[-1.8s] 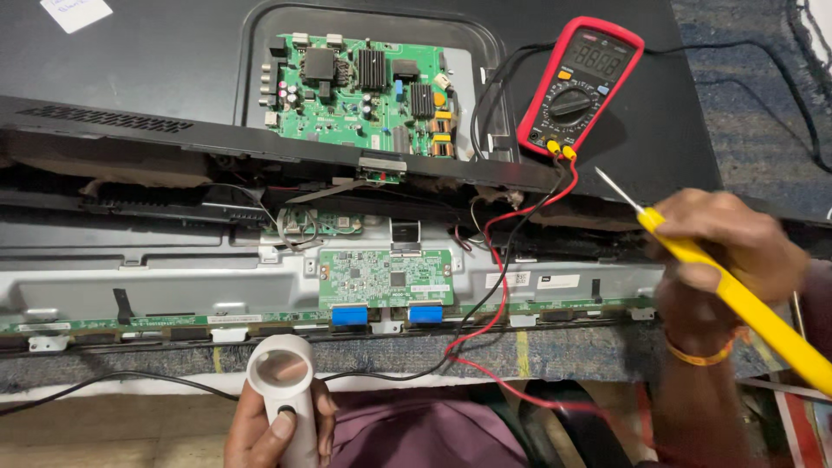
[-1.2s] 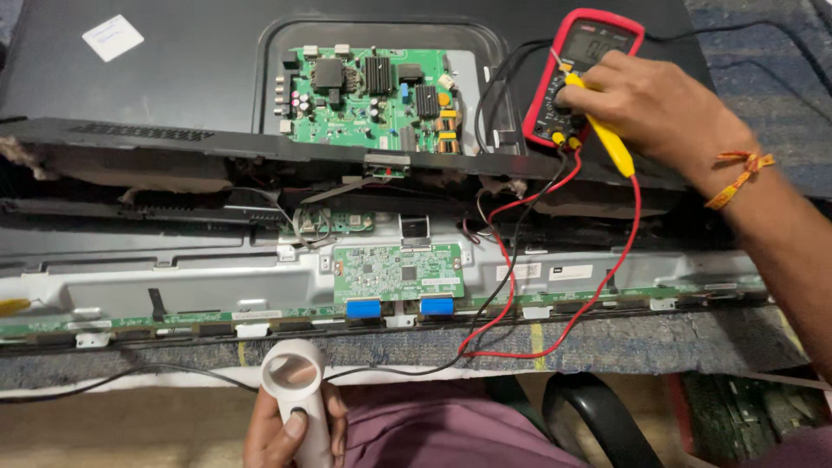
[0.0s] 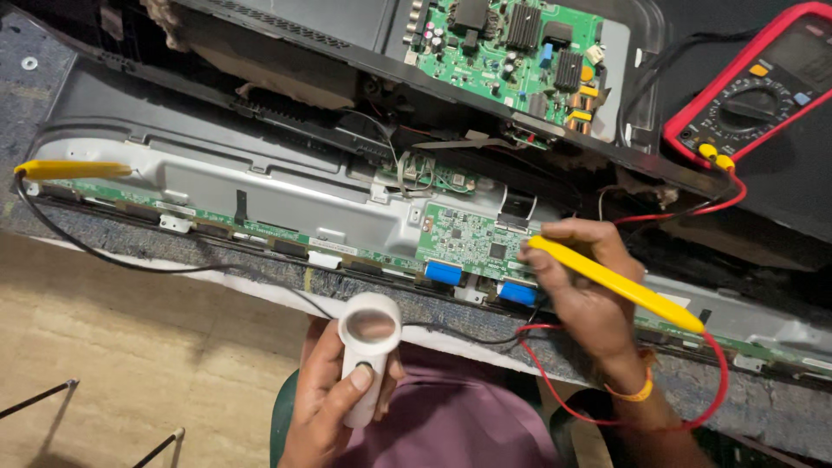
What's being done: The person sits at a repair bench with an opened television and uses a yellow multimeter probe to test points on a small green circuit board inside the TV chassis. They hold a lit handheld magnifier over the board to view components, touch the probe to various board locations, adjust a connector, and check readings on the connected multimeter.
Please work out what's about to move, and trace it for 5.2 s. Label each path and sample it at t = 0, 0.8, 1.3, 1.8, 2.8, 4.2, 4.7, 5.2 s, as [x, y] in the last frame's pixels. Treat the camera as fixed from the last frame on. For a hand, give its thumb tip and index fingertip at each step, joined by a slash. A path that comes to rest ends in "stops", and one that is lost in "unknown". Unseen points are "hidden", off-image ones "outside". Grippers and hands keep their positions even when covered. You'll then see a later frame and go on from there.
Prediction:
white handheld magnifier: [365, 356] [332, 327] [322, 306] [389, 299] [307, 204] [301, 183] stops
yellow multimeter probe with red lead: [611, 281] [572, 274] [577, 261] [581, 247] [587, 245] [573, 244] stops
left hand: [367, 374]/[385, 330] [340, 342]/[330, 312] [335, 324]/[325, 286] [383, 322]/[413, 287] [319, 228]/[296, 194] [537, 164]/[550, 112] [535, 158]/[538, 121] [530, 161]/[543, 115]
right hand: [537, 248]/[545, 228] [500, 251]/[509, 243] [503, 242]/[512, 237] [503, 232]/[514, 229] [508, 231]/[518, 228] [504, 232]/[518, 231] stops

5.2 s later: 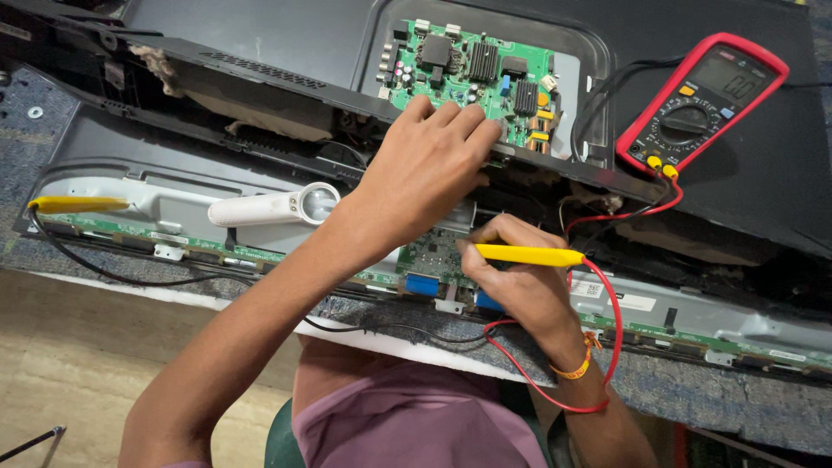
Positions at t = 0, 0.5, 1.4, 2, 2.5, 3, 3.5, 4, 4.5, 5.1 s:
left hand: [481, 178]/[487, 137] [477, 161]/[487, 134] [484, 158]/[487, 140] [475, 154]/[486, 138] [487, 182]/[500, 125] [492, 180]/[496, 127] [495, 178]/[494, 129] [489, 171]/[494, 125] [491, 171]/[494, 128] [485, 164]/[494, 126]

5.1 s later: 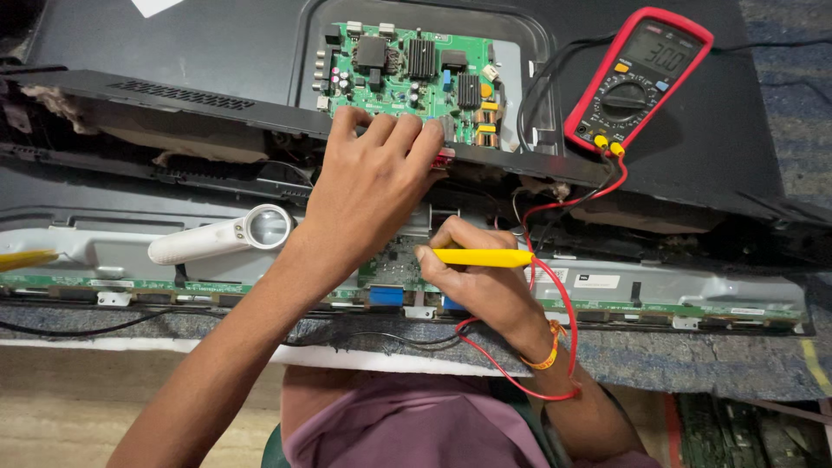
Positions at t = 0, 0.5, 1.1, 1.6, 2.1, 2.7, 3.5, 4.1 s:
yellow multimeter probe with red lead: [478, 257] [477, 258] [483, 256] [487, 255] [498, 251] [505, 246] [488, 254] [487, 252]
left hand: [427, 166]/[429, 128] [427, 165]/[428, 127] [425, 162]/[430, 127] [428, 162]/[430, 128] [434, 155]/[431, 134] [437, 150]/[434, 131] [429, 163]/[430, 132] [439, 170]/[434, 129]

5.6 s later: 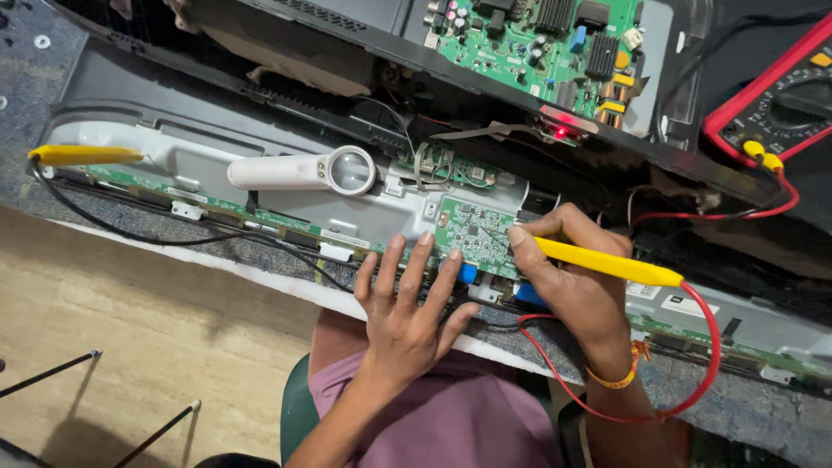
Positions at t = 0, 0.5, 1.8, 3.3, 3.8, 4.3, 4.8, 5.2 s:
yellow multimeter probe with red lead: [603, 263] [607, 266] [612, 265] [648, 304] [658, 307] [656, 309] [652, 307] [646, 306]
left hand: [476, 304]/[455, 256] [478, 335]/[447, 282] [488, 329]/[445, 289] [463, 302]/[448, 286] [460, 301]/[445, 279] [464, 301]/[448, 272] [470, 308]/[454, 276] [464, 303]/[451, 283]
right hand: [514, 230]/[525, 235] [517, 232]/[527, 237] [519, 230]/[529, 233] [586, 252]/[598, 253] [601, 258]/[615, 255] [599, 257]/[610, 253] [592, 258]/[602, 255] [586, 256]/[599, 253]

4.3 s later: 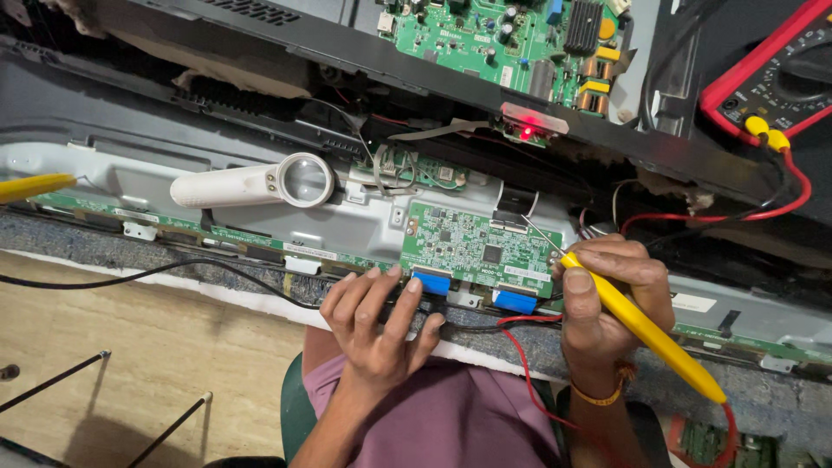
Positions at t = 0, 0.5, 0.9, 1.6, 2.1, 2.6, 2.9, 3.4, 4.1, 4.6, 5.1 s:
yellow multimeter probe with red lead: [640, 325] [635, 322] [629, 320] [630, 319] [634, 321] [632, 321] [633, 320] [637, 321] [655, 333] [643, 340] [635, 334]
right hand: [577, 268]/[590, 261] [570, 268]/[582, 262] [564, 265]/[579, 259] [564, 263]/[579, 259] [569, 266]/[582, 262] [567, 265]/[582, 261] [571, 266]/[585, 260] [580, 271]/[589, 262] [582, 271]/[591, 273] [559, 262]/[576, 272] [554, 261]/[569, 267]

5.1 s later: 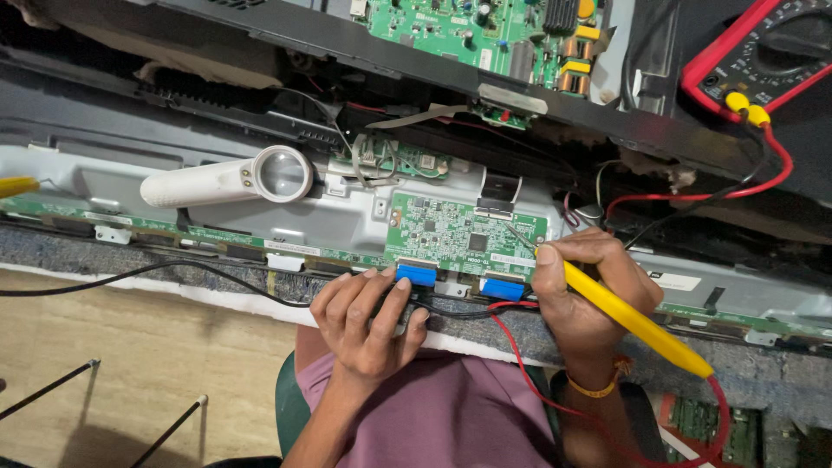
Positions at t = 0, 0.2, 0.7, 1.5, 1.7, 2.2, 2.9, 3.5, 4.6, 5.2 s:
white handheld magnifier: [227, 182] [227, 182] [227, 182] [227, 182] [227, 182] [227, 182] [227, 182] [238, 182] [366, 274] [375, 260]
yellow multimeter probe with red lead: [624, 312] [628, 304] [634, 299] [627, 305] [625, 306] [621, 299] [621, 242] [672, 318] [655, 319] [534, 286]
left hand: [423, 304]/[405, 283] [421, 306]/[403, 283] [420, 308]/[402, 285] [419, 306]/[401, 284] [419, 306]/[401, 284] [419, 309]/[401, 285] [280, 346]/[228, 340] [231, 202]/[209, 167] [366, 285]/[387, 287] [367, 264]/[399, 270]
right hand: [542, 243]/[558, 249] [546, 240]/[559, 246] [547, 235]/[560, 248] [547, 240]/[560, 246] [543, 240]/[557, 245] [536, 236]/[554, 247] [580, 226]/[588, 232] [605, 249]/[611, 259] [585, 255]/[595, 259] [478, 256]/[491, 237]

